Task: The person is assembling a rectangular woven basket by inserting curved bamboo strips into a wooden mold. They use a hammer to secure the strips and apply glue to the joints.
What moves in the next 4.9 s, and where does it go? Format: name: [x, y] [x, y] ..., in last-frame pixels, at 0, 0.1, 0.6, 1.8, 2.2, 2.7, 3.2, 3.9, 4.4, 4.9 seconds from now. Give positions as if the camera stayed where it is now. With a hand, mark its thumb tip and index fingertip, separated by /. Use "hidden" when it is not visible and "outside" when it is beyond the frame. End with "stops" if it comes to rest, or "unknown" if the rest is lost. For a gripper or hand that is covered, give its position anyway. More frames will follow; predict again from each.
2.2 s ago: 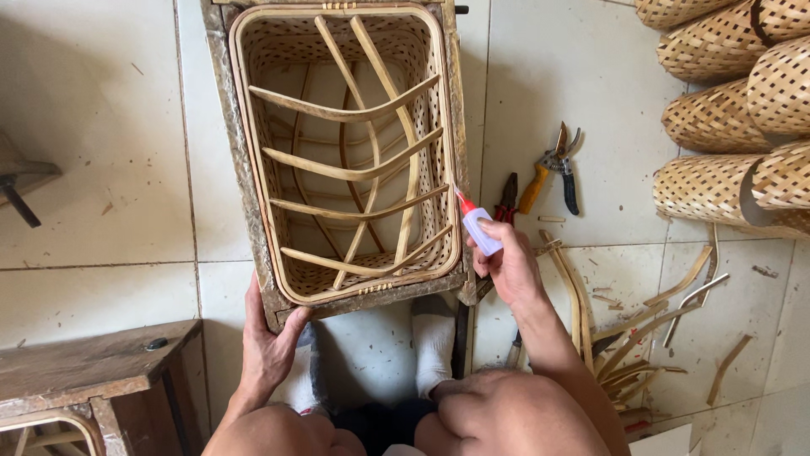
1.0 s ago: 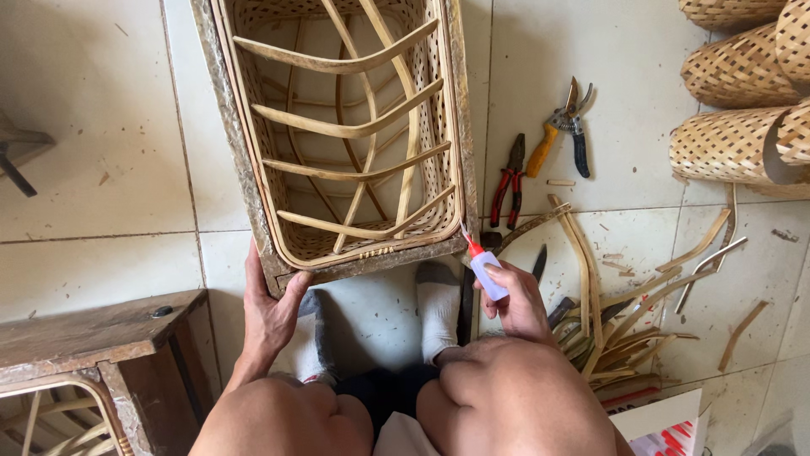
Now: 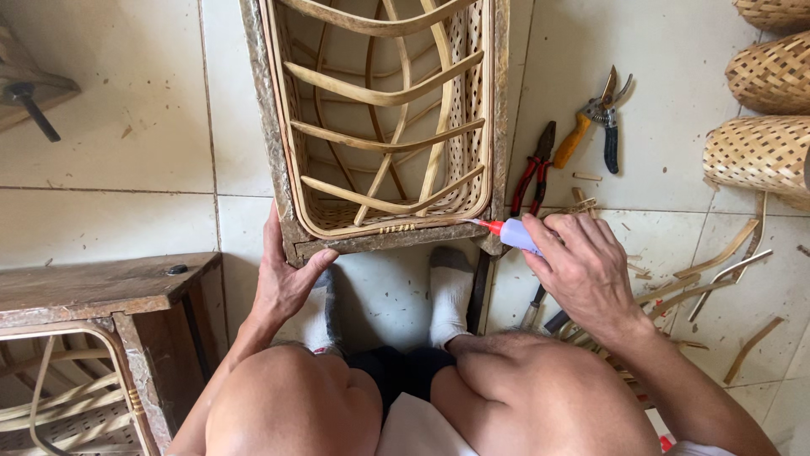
small glue bottle with red nozzle: [515, 234] [514, 233] [487, 237] [436, 240] [425, 244] [410, 246] [384, 250] outside [327, 60] [246, 129]
wooden mold holding a woven basket and bamboo strips: [383, 91] [382, 90] [382, 89] [377, 86] [381, 88] [381, 90] [388, 86] [385, 90] [354, 94] [354, 82]
left hand: [335, 254]/[282, 193] [334, 253]/[281, 193] [331, 253]/[275, 193] [327, 255]/[266, 194] [330, 254]/[265, 194] [331, 254]/[267, 193] [335, 255]/[271, 193] [343, 265]/[274, 198] [249, 254]/[215, 191] [260, 213]/[227, 178]
right hand: [528, 255]/[528, 217] [527, 255]/[526, 219] [499, 256]/[498, 219] [455, 257]/[446, 222] [440, 263]/[437, 228] [427, 270]/[423, 234] [410, 274]/[397, 240] [475, 7]/outside [339, 94]/[315, 42] [246, 109]/[228, 98]

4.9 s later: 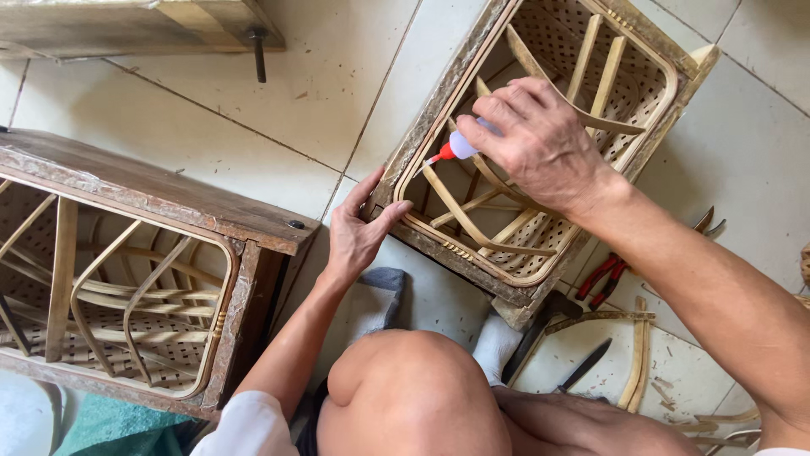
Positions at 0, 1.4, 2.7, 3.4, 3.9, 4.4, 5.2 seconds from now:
small glue bottle with red nozzle: [463, 143] [486, 99] [555, 2] outside outside outside [652, 29]
left hand: [405, 208]/[383, 168] [413, 211]/[388, 170] [415, 209]/[394, 170] [416, 211]/[396, 170] stops
right hand: [475, 129]/[465, 115] [503, 79]/[499, 70] outside outside outside outside [668, 46]/[680, 19]

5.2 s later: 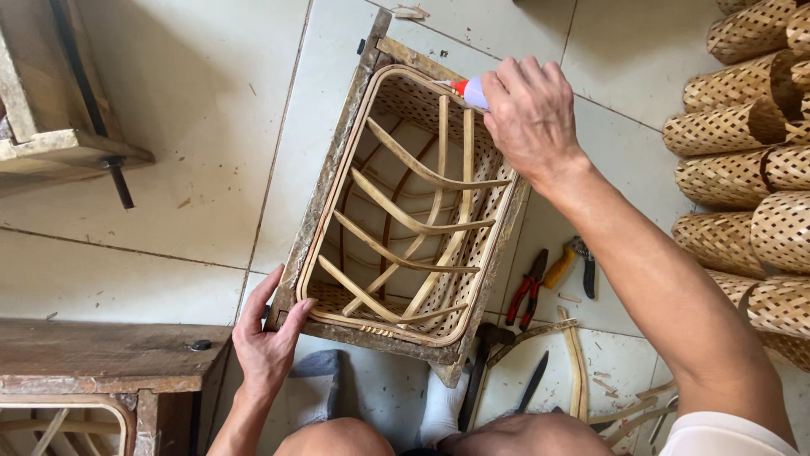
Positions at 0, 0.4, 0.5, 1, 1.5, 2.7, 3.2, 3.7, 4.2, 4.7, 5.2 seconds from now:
small glue bottle with red nozzle: [475, 92] [483, 102] [493, 102] [512, 117] [539, 123] outside [506, 298] [497, 286] [520, 269] [494, 225] [494, 225]
red-handled pliers: [529, 285] [529, 285] [529, 285] [529, 285] [529, 285] [529, 285] [529, 285] [529, 285] [529, 285] [529, 285] [512, 282]
left hand: [309, 304]/[279, 270] [310, 305]/[280, 271] [311, 306]/[281, 271] [308, 305]/[280, 271] [307, 304]/[281, 271] [304, 196]/[310, 192] [290, 219]/[301, 212] [289, 222]/[298, 214] [300, 191]/[293, 176] [327, 169]/[306, 152] [317, 157]/[303, 141]
right hand: [491, 105]/[492, 84] [504, 106]/[503, 94] [514, 114]/[513, 96] [529, 122]/[533, 117] [564, 132]/[562, 119] outside/[801, 248] [509, 296]/[491, 302] [504, 286]/[484, 294] [505, 275]/[508, 270] [497, 247]/[515, 231] [494, 302]/[512, 289]

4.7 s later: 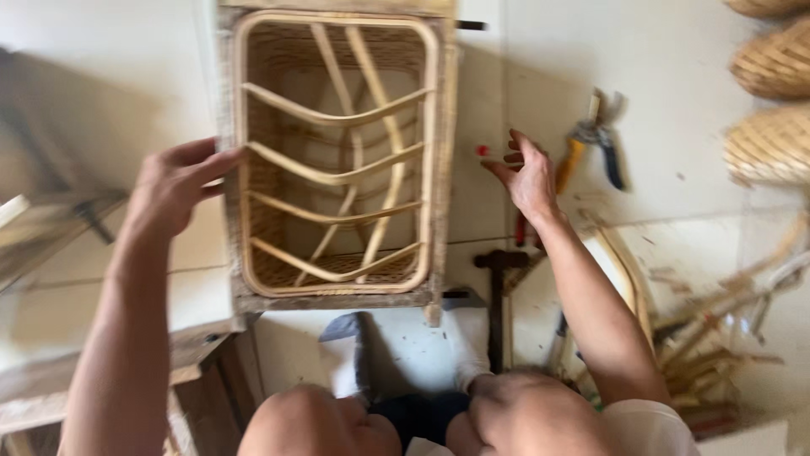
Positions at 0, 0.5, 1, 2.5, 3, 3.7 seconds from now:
red-handled pliers: [520, 225] [535, 197] [354, 153] [239, 127] [195, 201] [213, 52]
left hand: [233, 157]/[225, 146] [213, 151]/[216, 137] [222, 148]/[223, 131] [224, 162]/[217, 138] [224, 223]/[216, 194] [201, 208]/[186, 182]
right hand: [501, 162]/[520, 136] [527, 224]/[549, 204] [409, 194]/[392, 168] [301, 150]/[327, 143] [258, 210]/[299, 217] [240, 86]/[281, 107]

